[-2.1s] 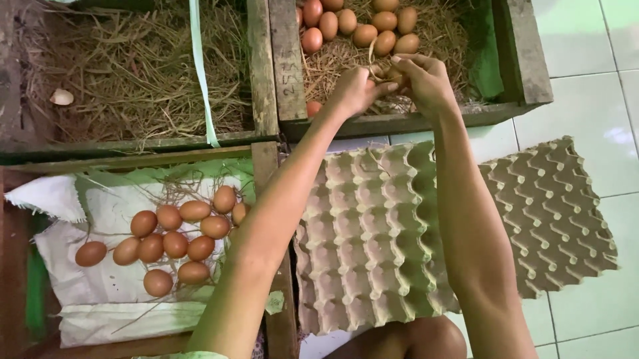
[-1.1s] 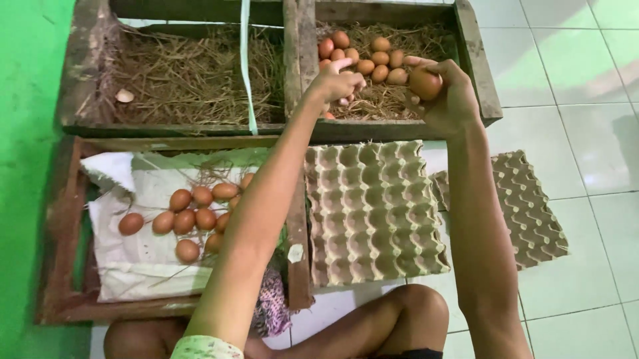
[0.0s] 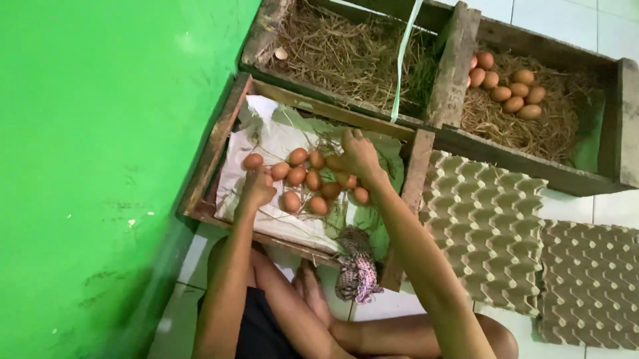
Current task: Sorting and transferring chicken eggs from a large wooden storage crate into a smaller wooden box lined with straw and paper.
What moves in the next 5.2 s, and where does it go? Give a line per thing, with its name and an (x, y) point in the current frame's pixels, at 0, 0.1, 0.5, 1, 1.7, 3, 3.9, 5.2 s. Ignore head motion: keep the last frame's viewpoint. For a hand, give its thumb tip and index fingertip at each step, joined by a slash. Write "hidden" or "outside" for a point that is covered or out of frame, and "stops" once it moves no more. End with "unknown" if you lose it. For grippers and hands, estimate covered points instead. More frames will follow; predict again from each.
brown egg: (266, 181) (267, 183) (268, 191) (267, 193) stops
brown egg: hidden hidden hidden hidden hidden hidden (414, 139) (299, 155)
brown egg: (530, 112) (530, 112) (530, 112) (530, 112) (530, 112) (527, 116) (549, 135) (326, 145)
left hand: (274, 193)/(269, 173) (272, 195)/(267, 176) (273, 193)/(267, 183) (328, 172)/(324, 165) (485, 128)/(490, 129) (472, 118)/(474, 96) (433, 142)/(425, 128) (314, 147)/(311, 127)
right hand: (331, 162)/(345, 139) (335, 164)/(344, 141) (334, 163)/(341, 152) (361, 164)/(364, 164) (502, 141)/(506, 143) (536, 113)/(535, 120) (570, 125)/(541, 124) (323, 156)/(324, 144)

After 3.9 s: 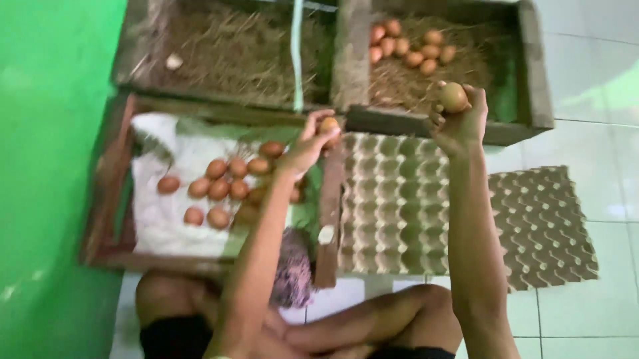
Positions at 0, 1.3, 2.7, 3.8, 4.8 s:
brown egg: (329, 126) (222, 165) (201, 155) stops
brown egg: (453, 97) (246, 149) stops
brown egg: (413, 59) (413, 59) (415, 61) (415, 58) (207, 133)
brown egg: (428, 67) (428, 67) (428, 71) (411, 84) hidden
left hand: (338, 128)/(332, 113) (224, 157)/(214, 136) (279, 213)/(283, 209) (255, 229)/(259, 224) (238, 234)/(240, 230)
right hand: (465, 84)/(441, 87) (241, 162)/(242, 148) (416, 82)/(416, 55) (400, 54)/(393, 47) (217, 137)/(203, 133)

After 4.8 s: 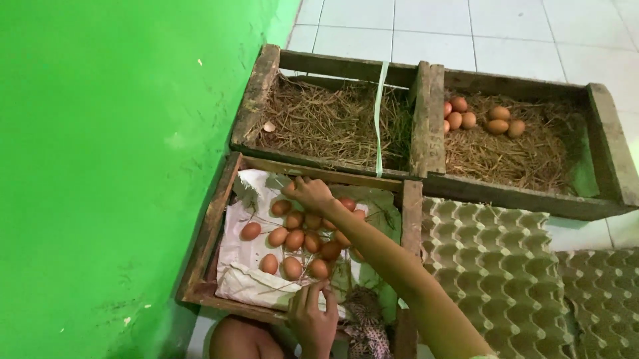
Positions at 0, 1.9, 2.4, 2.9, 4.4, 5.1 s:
brown egg: (446, 126) (439, 123) (440, 133) (484, 141) hidden hidden
brown egg: (454, 121) (454, 118) (453, 125) (502, 139) hidden hidden
right hand: (299, 192)/(288, 187) (435, 124)/(440, 119) (440, 131)/(444, 124) (499, 133)/(501, 132) (340, 278)/(341, 270) (510, 146)/(517, 136)

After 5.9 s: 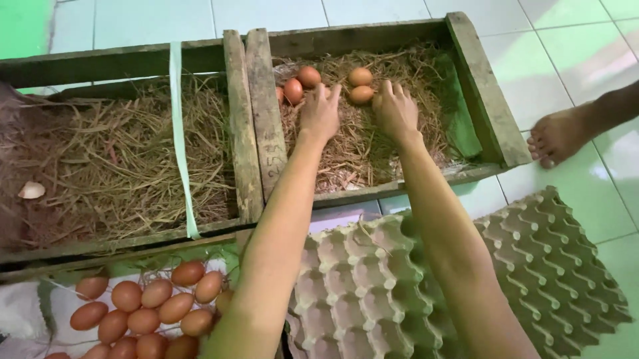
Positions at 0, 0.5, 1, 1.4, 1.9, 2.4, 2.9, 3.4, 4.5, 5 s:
brown egg: (323, 94) (308, 107) (333, 179) (226, 332) outside hidden hidden hidden hidden hidden
brown egg: (382, 98) (393, 95) (372, 165) (243, 265) (211, 288) (232, 287) stops
brown egg: (361, 95) (361, 95) (361, 95) (361, 95) (361, 95) (361, 95) (360, 101) (358, 114) (200, 334) (218, 316)
brown egg: (360, 77) (360, 77) (360, 77) (360, 77) (360, 77) (360, 77) (360, 77) (360, 77) (358, 82) (360, 90)
left hand: (338, 111)/(337, 88) (327, 116)/(325, 111) (337, 154)/(343, 157) (233, 295)/(240, 281) outside/(205, 357) outside/(207, 345) (205, 358)/outside (276, 245)/(289, 229) outside/(204, 329) (223, 319)/(218, 300)
right hand: (378, 99)/(384, 93) (385, 93)/(394, 90) (370, 149)/(368, 148) (223, 284)/(233, 254) (197, 299)/(210, 281) (185, 317)/(199, 301) (356, 119)/(359, 98) (352, 116)/(356, 112) (346, 96)/(357, 62) (352, 85)/(364, 76)

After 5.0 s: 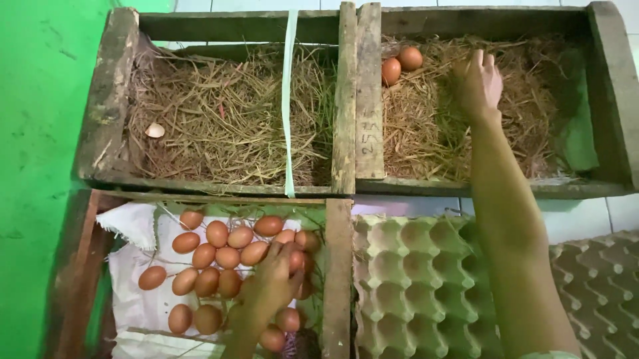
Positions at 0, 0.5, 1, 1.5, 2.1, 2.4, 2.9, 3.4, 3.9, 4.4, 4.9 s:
brown egg: (294, 259) (291, 237) (279, 226) stops
brown egg: (464, 72) (451, 89) (406, 212) (355, 233) (271, 283) (273, 265) (272, 264) (272, 264) (276, 276) (281, 288) (281, 288)
brown egg: (390, 71) (390, 71) (390, 71) (390, 71) (390, 71) (394, 67) (398, 82) (431, 105) (349, 269) (239, 235) (237, 213)
left hand: (302, 262)/(298, 246) (302, 250)/(294, 233) (303, 245)/(285, 232) (343, 233)/(348, 198) (280, 293)/(279, 266) (283, 290)/(274, 282) (279, 292)/(273, 275) (280, 290)/(276, 289) (350, 327)/(325, 258) (249, 248)/(238, 217) (255, 226)/(243, 214)
right hand: (461, 64)/(475, 56) (440, 94)/(448, 76) (414, 230)/(408, 191) (343, 255)/(355, 215) (395, 76)/(392, 62) (396, 83)/(385, 54) (399, 84)/(405, 62) (451, 85)/(430, 90) (354, 276)/(354, 236) (392, 241)/(399, 208) (438, 80)/(451, 61)

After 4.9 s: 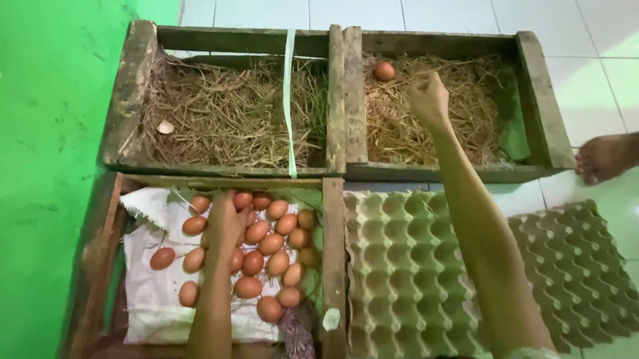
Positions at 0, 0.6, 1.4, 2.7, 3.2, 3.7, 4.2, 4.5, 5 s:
brown egg: (383, 71) (381, 75) (397, 117) (263, 281) (261, 282) (268, 278) stops
left hand: (258, 211)/(247, 201) (251, 209)/(236, 203) (330, 221)/(324, 195) (271, 287)/(265, 270) (268, 289)/(265, 273) (274, 280)/(277, 264) (282, 280)/(276, 266) (277, 280)/(272, 276) (282, 276)/(275, 266)
right hand: (407, 90)/(416, 76) (375, 86)/(379, 65) (389, 133)/(395, 110) (375, 152)/(374, 162) (456, 153)/(461, 148) (374, 98)/(358, 73) (367, 96)/(365, 78) (358, 96)/(361, 78) (371, 77)/(378, 69)

